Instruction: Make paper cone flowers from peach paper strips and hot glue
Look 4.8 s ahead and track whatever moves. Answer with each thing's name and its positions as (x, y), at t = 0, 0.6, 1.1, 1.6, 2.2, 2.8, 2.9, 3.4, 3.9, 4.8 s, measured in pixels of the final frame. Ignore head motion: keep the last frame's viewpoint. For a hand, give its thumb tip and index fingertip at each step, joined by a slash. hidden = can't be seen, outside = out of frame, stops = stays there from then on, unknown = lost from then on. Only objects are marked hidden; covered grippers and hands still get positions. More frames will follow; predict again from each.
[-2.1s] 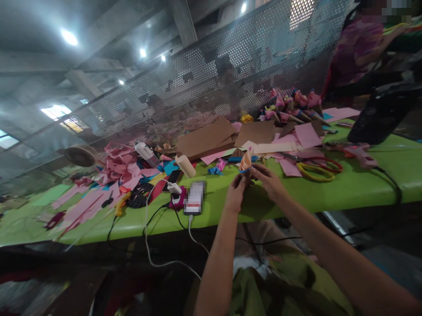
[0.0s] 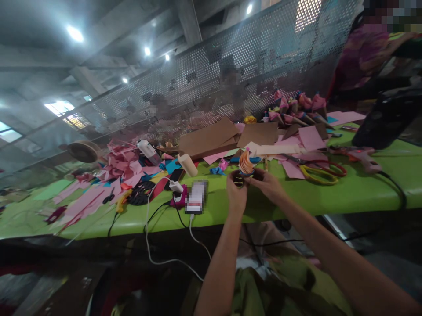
peach paper cone flower: (246, 166) (252, 161) (253, 161) (245, 168) stops
left hand: (248, 179)/(240, 173) (254, 178)/(250, 179) (253, 176)/(252, 179) (242, 174)/(243, 175) stops
right hand: (244, 179)/(242, 172) (248, 175)/(247, 172) (249, 175)/(248, 171) (245, 181)/(244, 179) stops

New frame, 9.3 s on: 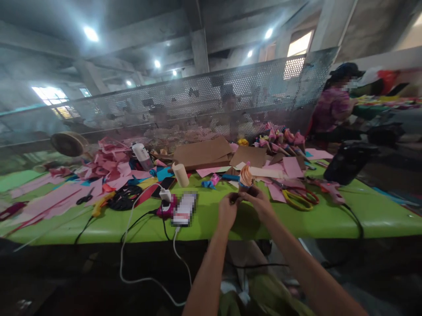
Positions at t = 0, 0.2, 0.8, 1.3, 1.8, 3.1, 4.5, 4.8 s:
peach paper cone flower: (245, 179) (245, 181) (300, 132) (297, 141) (299, 142) hidden hidden hidden
blue utility knife: (231, 177) (231, 177) (231, 177) (231, 177) (231, 177) (231, 177) (238, 161) (237, 164)
left hand: (240, 199)/(242, 197) (240, 200)/(243, 198) (240, 201)/(243, 200) (245, 206)/(249, 208) (247, 208)/(249, 210) (247, 210)/(250, 209) (231, 166)/(229, 166) (229, 177)/(222, 173)
right hand: (238, 193)/(239, 190) (240, 193)/(242, 191) (288, 142)/(293, 142) (292, 148)/(296, 146) (292, 148)/(297, 145) (251, 197)/(255, 206) (262, 179)/(255, 172) (265, 175)/(260, 168)

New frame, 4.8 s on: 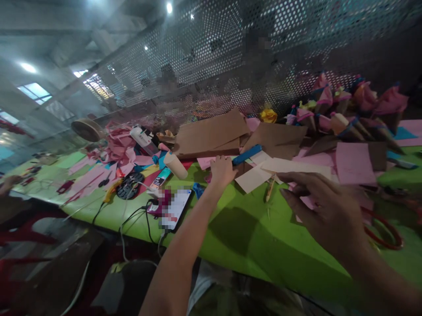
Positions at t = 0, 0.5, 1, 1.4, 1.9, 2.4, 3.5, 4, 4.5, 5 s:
small brown paper square: (242, 169) (241, 170) (243, 171) (227, 166) (236, 194) (247, 193) (247, 197) (231, 197) (225, 198) (222, 197)
yellow and red scissors: (367, 224) (367, 224) (367, 224) (367, 224) (367, 224) (367, 224) (367, 224) (336, 212) (341, 219) (295, 226)
left hand: (237, 169)/(229, 163) (234, 171)/(231, 169) (240, 170)/(234, 172) (220, 163)/(219, 162) (230, 191)/(225, 189) (242, 202)/(234, 190) (250, 202)/(245, 193) (239, 205)/(238, 202) (234, 207)/(234, 199) (231, 206)/(233, 196)
right hand: (285, 190)/(277, 178) (302, 176)/(299, 167) (277, 191)/(271, 189) (272, 233)/(267, 233) (260, 208)/(248, 196) (257, 207)/(248, 208) (263, 187)/(267, 195) (338, 219)/(335, 205) (349, 231)/(343, 202) (294, 236)/(297, 213)

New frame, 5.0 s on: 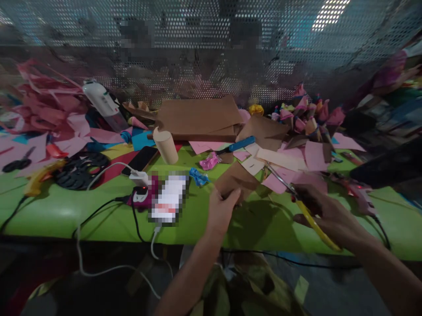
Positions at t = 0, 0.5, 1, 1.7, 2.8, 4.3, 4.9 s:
small brown paper square: (236, 181) (237, 182) (237, 182) (237, 182) (238, 182) (244, 186) (245, 185)
yellow and red scissors: (300, 202) (286, 208) stops
left hand: (242, 189)/(238, 181) (245, 189)/(240, 185) (247, 189)/(239, 183) (245, 190)/(239, 183) (244, 186)/(237, 190) (248, 189)/(241, 193) (247, 189)/(239, 195)
right hand: (290, 211)/(288, 193) (276, 213)/(275, 197) (277, 211)/(273, 196) (276, 211)/(273, 197) (279, 209)/(274, 197) stops

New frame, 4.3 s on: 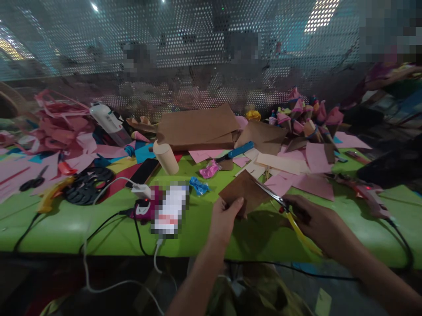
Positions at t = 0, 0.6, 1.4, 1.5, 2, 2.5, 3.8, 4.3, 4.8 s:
small brown paper square: (244, 193) (244, 193) (250, 197) (250, 197) (250, 196) (250, 197) (250, 196) (252, 193) (254, 194)
yellow and red scissors: (289, 210) (288, 211) (289, 208) (289, 208) (289, 209) (290, 210) (316, 203) (335, 205) (341, 209)
left hand: (248, 197)/(242, 201) (247, 197)/(240, 203) (255, 200)/(248, 206) (254, 201)/(247, 205) (254, 200)/(247, 208) (255, 201)/(247, 209) (251, 199)/(242, 205) (254, 207)/(247, 203) (219, 203)/(218, 195)
right hand: (288, 214)/(278, 203) (285, 214)/(277, 204) (279, 217)/(276, 202) (279, 215)/(276, 202) (280, 216)/(276, 203) (281, 215)/(276, 202) (316, 206)/(311, 198) (311, 199)/(301, 195) (272, 200)/(275, 212)

